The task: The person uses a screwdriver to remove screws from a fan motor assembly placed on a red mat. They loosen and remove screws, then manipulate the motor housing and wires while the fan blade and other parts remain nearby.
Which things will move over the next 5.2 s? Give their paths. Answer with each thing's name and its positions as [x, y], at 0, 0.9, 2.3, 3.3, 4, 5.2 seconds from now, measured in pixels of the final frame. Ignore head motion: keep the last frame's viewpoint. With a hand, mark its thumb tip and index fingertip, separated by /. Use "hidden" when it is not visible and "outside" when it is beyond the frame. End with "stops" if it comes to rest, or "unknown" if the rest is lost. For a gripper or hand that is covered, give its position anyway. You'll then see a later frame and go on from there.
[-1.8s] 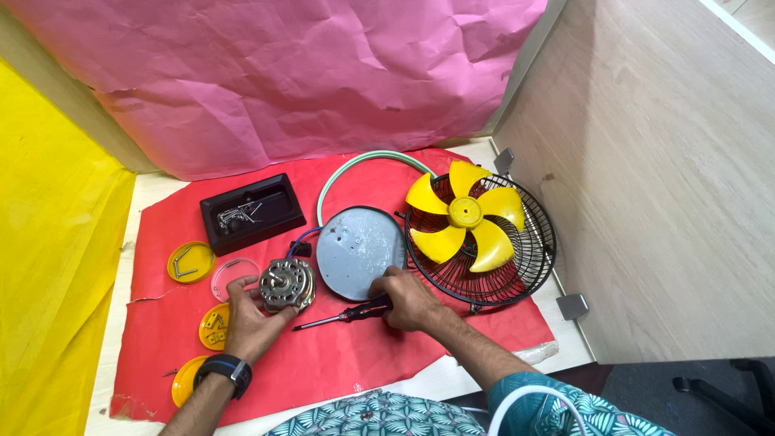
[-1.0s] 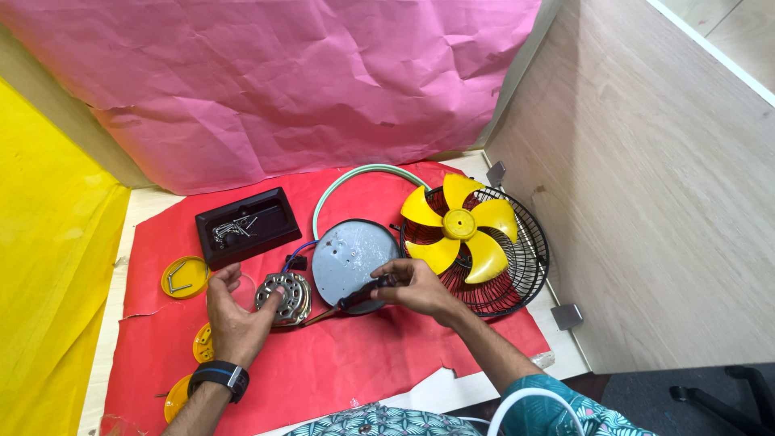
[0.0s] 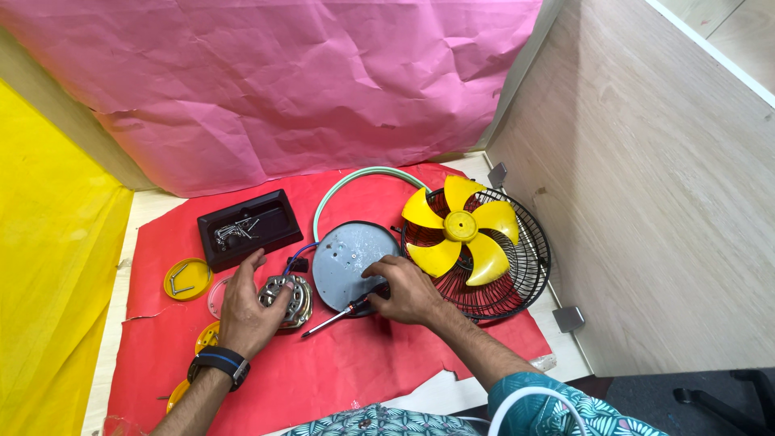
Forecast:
black and red screwdriver: [354, 306] [355, 304] [348, 281] [343, 282] [338, 286] [324, 276]
left hand: [289, 287]/[259, 252] [302, 316]/[274, 282] [309, 327]/[283, 272] [311, 325]/[277, 272] [313, 325]/[277, 271] [319, 328]/[279, 274]
right hand: [373, 298]/[367, 277] [393, 339]/[375, 328] [349, 283]/[358, 274] [336, 288]/[347, 280] [327, 290]/[340, 282] [318, 285]/[314, 236]

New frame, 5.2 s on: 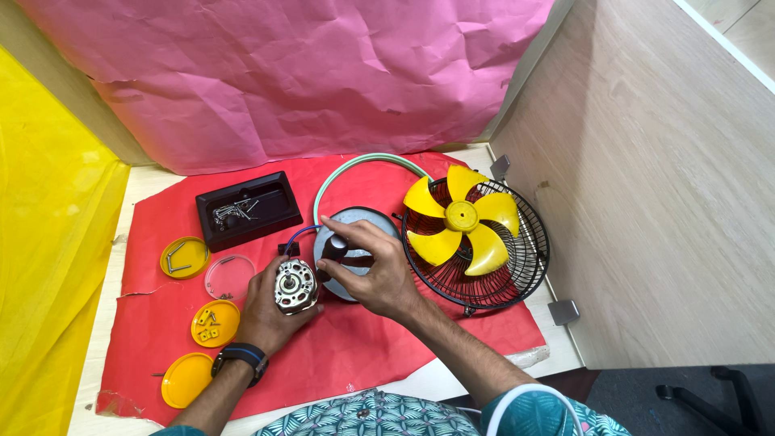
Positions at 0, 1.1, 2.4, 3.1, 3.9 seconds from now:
black and red screwdriver: [329, 259] [387, 307] [382, 318] [364, 264] [361, 263]
left hand: [320, 311]/[282, 256] [285, 294]/[275, 277] [313, 316]/[290, 260] [297, 313]/[284, 297] [293, 315]/[292, 304]
right hand: [324, 268]/[322, 219] [339, 283]/[344, 267] [345, 287]/[340, 274] [400, 235]/[397, 237] [394, 234]/[406, 230]

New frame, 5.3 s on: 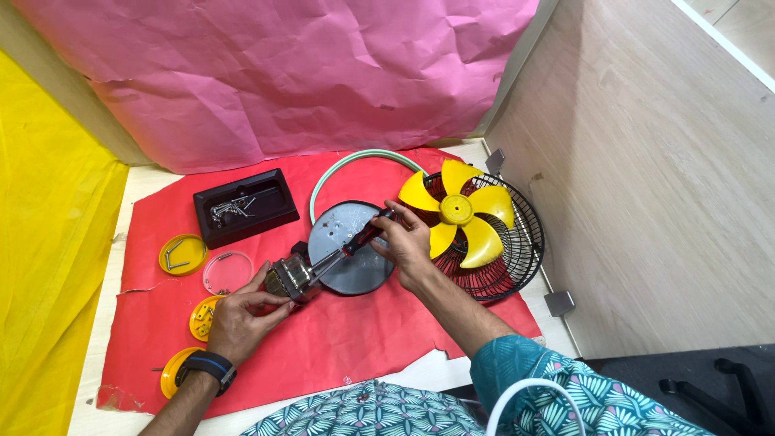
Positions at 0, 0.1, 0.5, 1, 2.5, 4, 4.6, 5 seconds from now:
black and red screwdriver: [350, 248] [351, 247] [352, 248] [353, 250] [352, 249] [357, 251] [357, 278] [325, 281]
left hand: [287, 310]/[286, 299] [288, 310]/[286, 300] [286, 309]/[285, 297] [289, 311]/[285, 303] [289, 308]/[287, 299] [287, 306]/[286, 300] [286, 305]/[279, 297] [287, 303]/[278, 286]
right hand: [375, 221]/[384, 202] [374, 217]/[383, 204] [378, 219]/[387, 209] [378, 218]/[388, 208] [379, 222]/[394, 205] [377, 230]/[395, 213] [317, 267]/[315, 264] [304, 294]/[310, 287]

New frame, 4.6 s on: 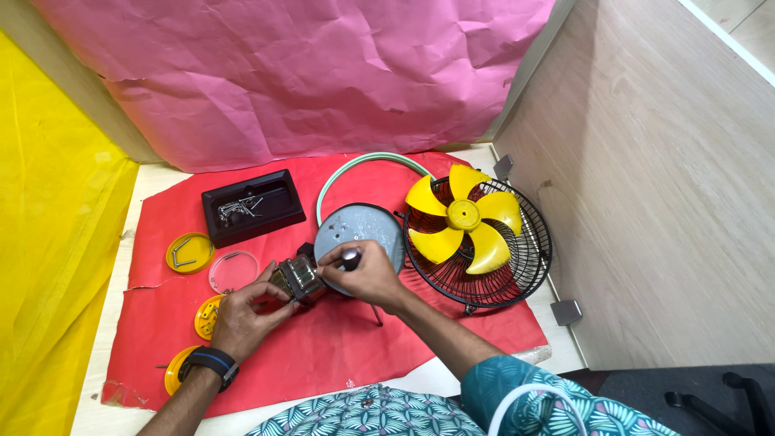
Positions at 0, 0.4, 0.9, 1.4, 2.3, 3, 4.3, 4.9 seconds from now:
black and red screwdriver: [362, 283] [330, 286] [330, 285] [333, 282] [364, 262] [360, 253] stops
right hand: [322, 271]/[321, 269] [309, 299]/[315, 292] [311, 295]/[311, 292] [316, 297]/[314, 291] [394, 230]/[400, 217] [386, 223]/[395, 210] stops

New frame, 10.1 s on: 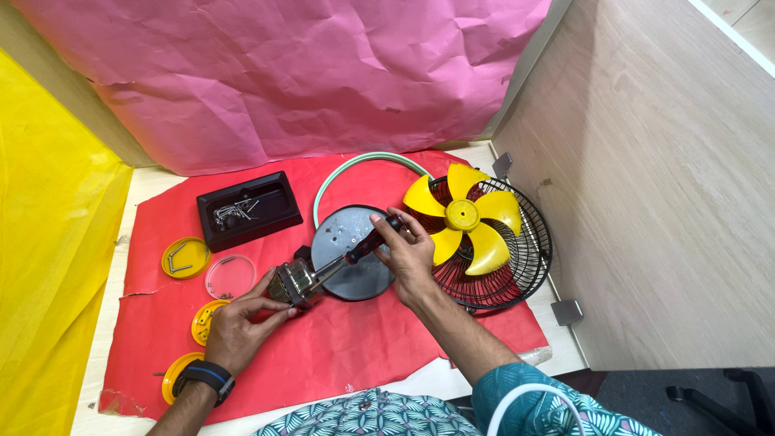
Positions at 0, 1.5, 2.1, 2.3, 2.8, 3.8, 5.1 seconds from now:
black and red screwdriver: [354, 256] [353, 255] [356, 257] [355, 258] [360, 256] [330, 293] [329, 292]
right hand: [378, 226]/[387, 216] [380, 231]/[395, 213] [381, 232]/[393, 218] [377, 232]/[391, 215] [390, 224]/[397, 213] [305, 307]/[310, 296] [309, 302]/[308, 294]

